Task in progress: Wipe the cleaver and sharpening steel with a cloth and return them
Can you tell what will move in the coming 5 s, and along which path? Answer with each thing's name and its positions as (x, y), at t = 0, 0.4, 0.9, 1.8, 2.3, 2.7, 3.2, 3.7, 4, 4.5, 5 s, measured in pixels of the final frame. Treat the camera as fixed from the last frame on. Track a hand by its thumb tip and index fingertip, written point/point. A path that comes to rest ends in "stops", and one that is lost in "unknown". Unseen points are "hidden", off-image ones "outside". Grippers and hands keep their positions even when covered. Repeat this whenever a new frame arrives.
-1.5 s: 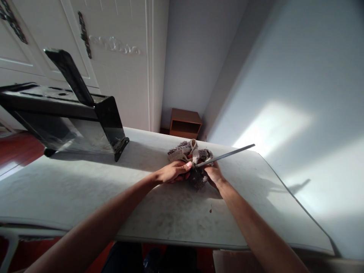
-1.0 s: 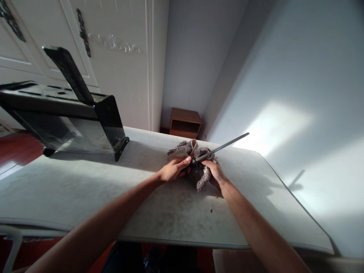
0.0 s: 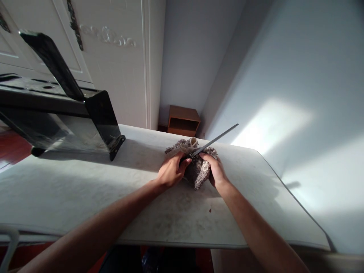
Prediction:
sharpening steel with black handle: (205, 146) (204, 141) (217, 155) (215, 165) (214, 188) (217, 183) (217, 176) (201, 143) (200, 140) (203, 139) (208, 142)
gray-brown fluffy cloth: (196, 164) (193, 163) (192, 165) (190, 166) (189, 165) (189, 165) (189, 165) (188, 167) (189, 166) (191, 164) (192, 164)
left hand: (189, 159)/(185, 162) (187, 157)/(185, 156) (191, 161)/(188, 160) (189, 159)/(184, 167) (181, 163)/(179, 169) (178, 166)/(175, 172) (180, 165)/(181, 168) (180, 148)/(181, 158) (179, 148)/(180, 157) (183, 155)/(182, 152) (182, 157)/(182, 152)
right hand: (200, 153)/(197, 151) (199, 157)/(194, 154) (198, 159)/(197, 153) (196, 163)/(195, 154) (193, 170)/(191, 160) (193, 172)/(192, 165) (192, 171)/(193, 159) (192, 163)/(190, 156) (193, 159)/(192, 154) (196, 155)/(194, 152) (196, 155)/(195, 151)

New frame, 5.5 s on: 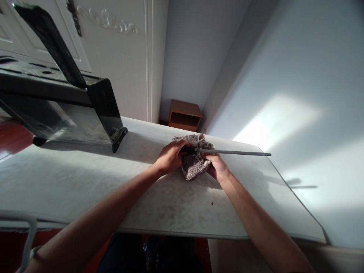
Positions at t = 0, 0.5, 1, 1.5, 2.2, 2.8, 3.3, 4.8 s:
sharpening steel with black handle: (218, 152) (216, 148) (214, 149) (216, 150) (216, 155) (216, 162) (216, 168) (213, 139)
left hand: (184, 153)/(189, 149) (185, 152)/(193, 147) (180, 150)/(192, 145) (184, 149)/(193, 145) (185, 154)/(192, 147) (182, 159)/(186, 148) (181, 161)/(180, 154) (185, 150)/(182, 146)

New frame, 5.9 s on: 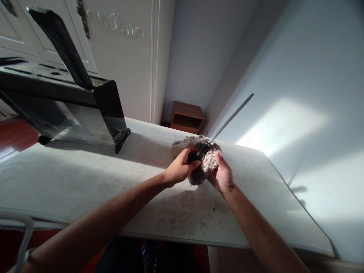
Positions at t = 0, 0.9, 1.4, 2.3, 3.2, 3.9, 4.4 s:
sharpening steel with black handle: (216, 135) (225, 139) (231, 137) (224, 138) (226, 137) (226, 134) (224, 139)
left hand: (201, 162)/(200, 152) (204, 166)/(199, 155) (203, 164)/(198, 155) (207, 167)/(203, 163) (201, 171)/(197, 161) (209, 171)/(196, 159) (198, 170)/(191, 171)
right hand: (217, 149)/(200, 147) (202, 159)/(202, 152) (204, 153)/(202, 150) (212, 146)/(211, 150) (211, 148)/(206, 152) (201, 154)/(200, 158) (204, 154)/(199, 157)

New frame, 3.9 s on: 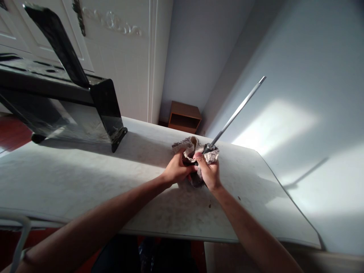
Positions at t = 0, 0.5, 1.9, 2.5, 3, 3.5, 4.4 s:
sharpening steel with black handle: (221, 133) (219, 138) (224, 146) (213, 148) (204, 145) (184, 136) (168, 137)
left hand: (205, 169)/(193, 158) (194, 168)/(188, 169) (195, 152)/(191, 147) (189, 144)/(186, 145) (178, 138)/(176, 134) (157, 118)/(155, 127) (141, 110)/(137, 124)
right hand: (197, 153)/(196, 157) (200, 153)/(195, 156) (200, 149)/(201, 146) (201, 147)/(200, 146) (204, 147)/(203, 145) (209, 144)/(207, 144) (201, 150)/(199, 148)

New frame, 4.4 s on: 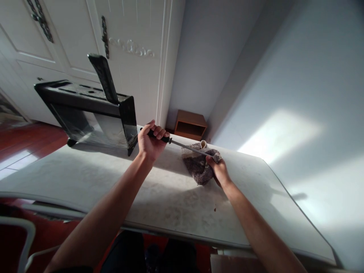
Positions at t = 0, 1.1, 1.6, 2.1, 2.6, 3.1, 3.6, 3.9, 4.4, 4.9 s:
sharpening steel with black handle: (177, 143) (60, 49) outside outside outside (52, 26) (82, 70) (87, 81) (89, 87) (88, 88)
gray-brown fluffy cloth: (200, 162) (200, 164) (199, 164) (199, 165) (180, 163) stops
left hand: (156, 121)/(152, 132) outside unknown

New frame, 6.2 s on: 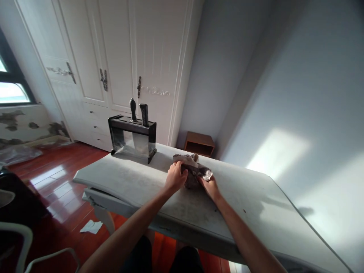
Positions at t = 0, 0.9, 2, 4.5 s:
gray-brown fluffy cloth: (193, 169) (223, 183) (266, 206) (239, 192)
left hand: (185, 170)/(184, 164) (210, 180)/(210, 180) (237, 192)/(237, 190) (124, 140)/(126, 139)
right hand: (198, 175)/(199, 171) (226, 169)/(227, 165) (249, 199)/(243, 185) (153, 147)/(154, 135)

